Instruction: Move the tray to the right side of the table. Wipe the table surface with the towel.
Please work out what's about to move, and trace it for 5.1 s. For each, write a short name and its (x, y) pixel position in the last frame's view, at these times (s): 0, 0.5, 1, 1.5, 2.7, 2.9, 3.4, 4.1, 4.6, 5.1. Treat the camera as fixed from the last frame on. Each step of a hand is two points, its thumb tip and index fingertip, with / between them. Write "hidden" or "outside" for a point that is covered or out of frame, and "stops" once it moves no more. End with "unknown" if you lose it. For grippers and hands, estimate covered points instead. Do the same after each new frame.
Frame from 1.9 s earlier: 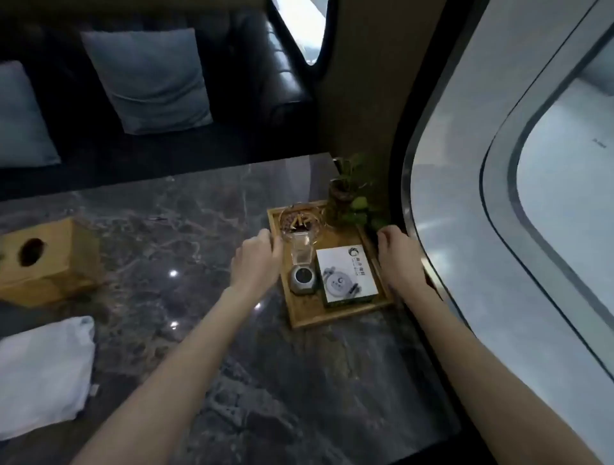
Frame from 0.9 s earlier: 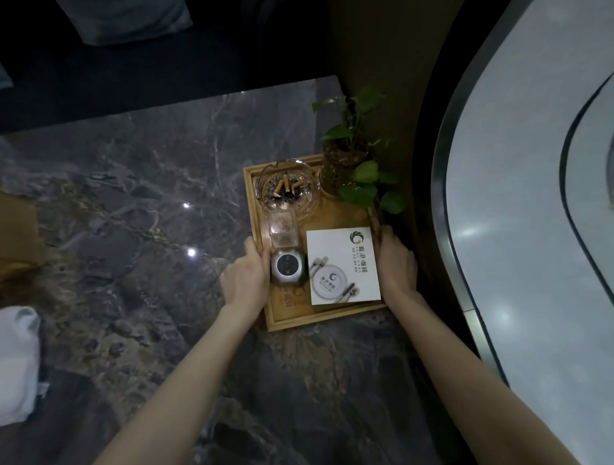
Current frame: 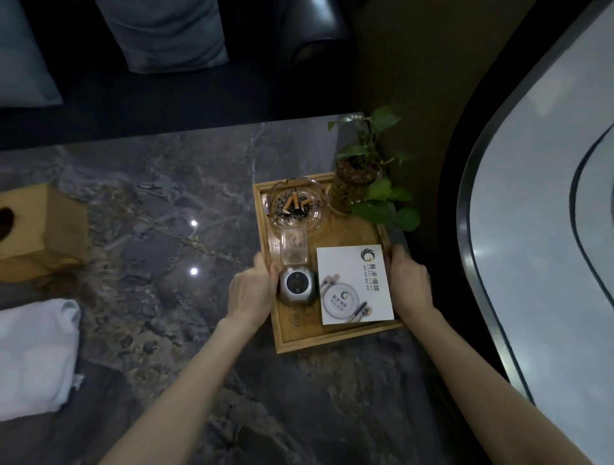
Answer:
wooden tray with plant and small items: (326, 260) (226, 284) (186, 299) (193, 293) stops
folded white towel: (33, 359) (33, 359) (33, 359) (33, 359) (33, 359) (33, 359) (42, 355) (9, 350) (213, 351) (345, 316)
left hand: (273, 260)/(266, 260) (157, 288)/(154, 285) (124, 300)/(124, 300) (133, 296)/(135, 289) outside (2, 372)/outside outside outside (162, 353)/(170, 317) (317, 308)/(319, 285)
right hand: (385, 256)/(393, 257) (290, 272)/(301, 279) (246, 289)/(259, 294) (250, 289)/(261, 298) (44, 332)/(55, 316) (31, 354)/(61, 299) (56, 332)/(78, 310) (33, 326)/(53, 307) (261, 305)/(254, 297) (383, 288)/(381, 282)

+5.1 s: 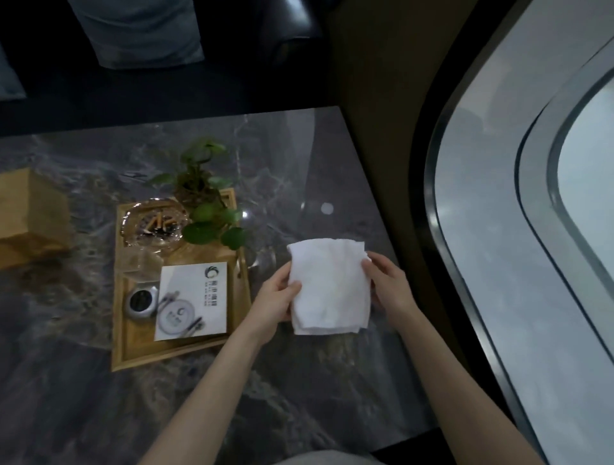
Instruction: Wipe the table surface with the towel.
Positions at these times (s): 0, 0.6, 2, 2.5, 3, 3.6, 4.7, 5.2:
folded white towel: (329, 286) (330, 268) (327, 204) (332, 196) (319, 211) (314, 197) (314, 268) (319, 302)
left hand: (304, 277)/(304, 258) (290, 267)/(278, 239) (270, 257)/(255, 237) (268, 258)/(255, 241) (268, 257)/(255, 240) (267, 257)/(249, 238) (279, 276)/(249, 254) (261, 258)/(274, 257)
right hand: (363, 257)/(360, 253) (349, 247)/(348, 244) (308, 195)/(314, 186) (295, 206)/(309, 178) (284, 221)/(296, 193) (282, 213)/(289, 183) (282, 304)/(281, 266) (326, 271)/(301, 277)

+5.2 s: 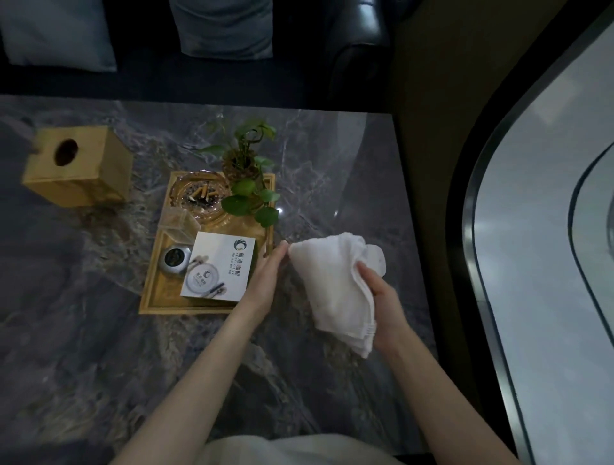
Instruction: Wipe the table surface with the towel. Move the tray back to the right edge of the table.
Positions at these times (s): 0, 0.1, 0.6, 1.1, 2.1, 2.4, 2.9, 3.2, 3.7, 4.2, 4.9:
wooden tray with plant and small items: (211, 240) (211, 240) (211, 240) (211, 240) (211, 240) (211, 240) (211, 240) (217, 240) (219, 242) (260, 234) (352, 251)
folded white towel: (338, 290) (328, 290) (199, 304) (69, 286) (102, 284) (90, 285) stops
left hand: (291, 239)/(303, 242) (278, 240)/(295, 242) (139, 285)/(166, 276) outside/(16, 253) (49, 275)/(39, 256) (95, 261)/(111, 259) (157, 241)/(160, 229) (168, 232)/(163, 235) (166, 231)/(158, 238) (207, 223)/(199, 229) (302, 234)/(295, 241)
right hand: (350, 262)/(325, 265) (365, 247)/(336, 251) (210, 247)/(179, 266) (72, 254)/(60, 255) (129, 274)/(132, 245) (108, 247)/(122, 250) (270, 243)/(277, 240) (264, 240)/(277, 243) (268, 251)/(274, 253) (314, 234)/(322, 240) (409, 261)/(409, 250)

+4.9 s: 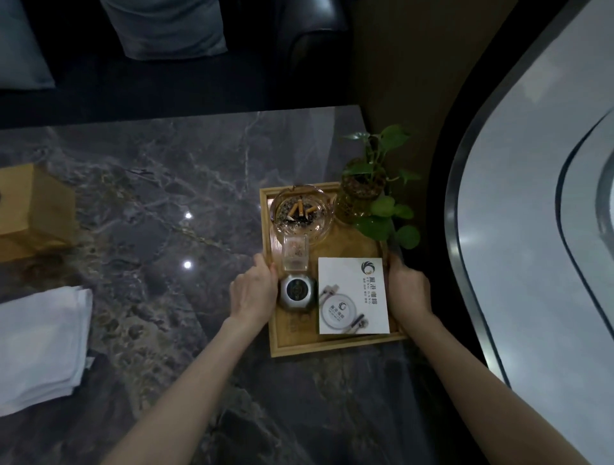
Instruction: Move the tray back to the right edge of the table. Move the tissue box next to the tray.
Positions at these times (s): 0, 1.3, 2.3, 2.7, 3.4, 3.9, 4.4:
wooden tray with plant and small items: (330, 268) (331, 270) (342, 254) (348, 249) stops
left hand: (272, 259)/(266, 265) (280, 306)/(261, 279) (298, 288)/(287, 262) (305, 283)/(297, 259) (283, 298)/(283, 294) (84, 292)/(101, 291) outside
right hand: (393, 269)/(391, 256) (416, 313)/(403, 319) (396, 311)/(379, 323) (404, 306)/(387, 317) (355, 317)/(341, 331) (165, 289)/(151, 298) (10, 205)/(53, 184)

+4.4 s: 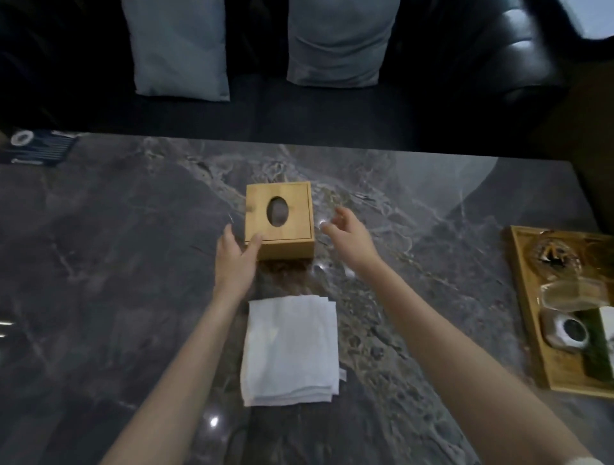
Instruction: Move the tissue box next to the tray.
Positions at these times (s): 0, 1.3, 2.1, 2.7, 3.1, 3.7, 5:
wooden tissue box: (280, 220) (344, 214) (554, 348) outside outside outside outside
left hand: (259, 231)/(228, 221) (326, 229)/(323, 219) (598, 408)/(555, 370) outside outside outside outside
right hand: (320, 220)/(335, 204) (373, 230)/(367, 220) outside outside outside outside outside

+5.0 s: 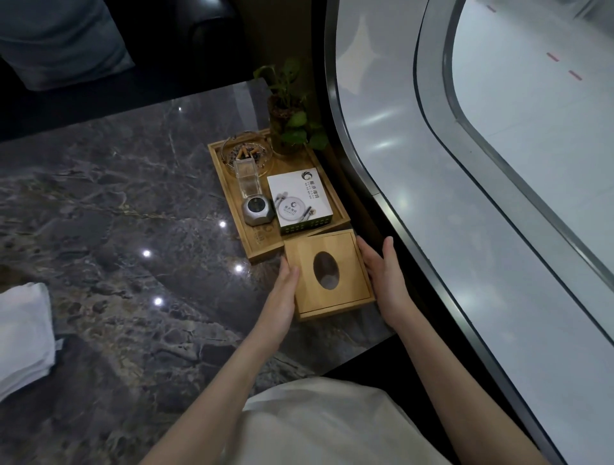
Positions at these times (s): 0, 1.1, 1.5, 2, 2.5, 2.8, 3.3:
wooden tissue box: (327, 273) (331, 270) (341, 258) (348, 248) stops
left hand: (298, 263)/(293, 247) (325, 310)/(288, 247) (340, 293)/(302, 234) (350, 283)/(309, 227) (349, 284)/(308, 228) stops
right hand: (385, 236)/(351, 237) (314, 305)/(317, 269) (328, 286)/(329, 255) (337, 275)/(335, 241) (336, 275)/(333, 242) (337, 276)/(334, 243) (341, 278)/(336, 248)

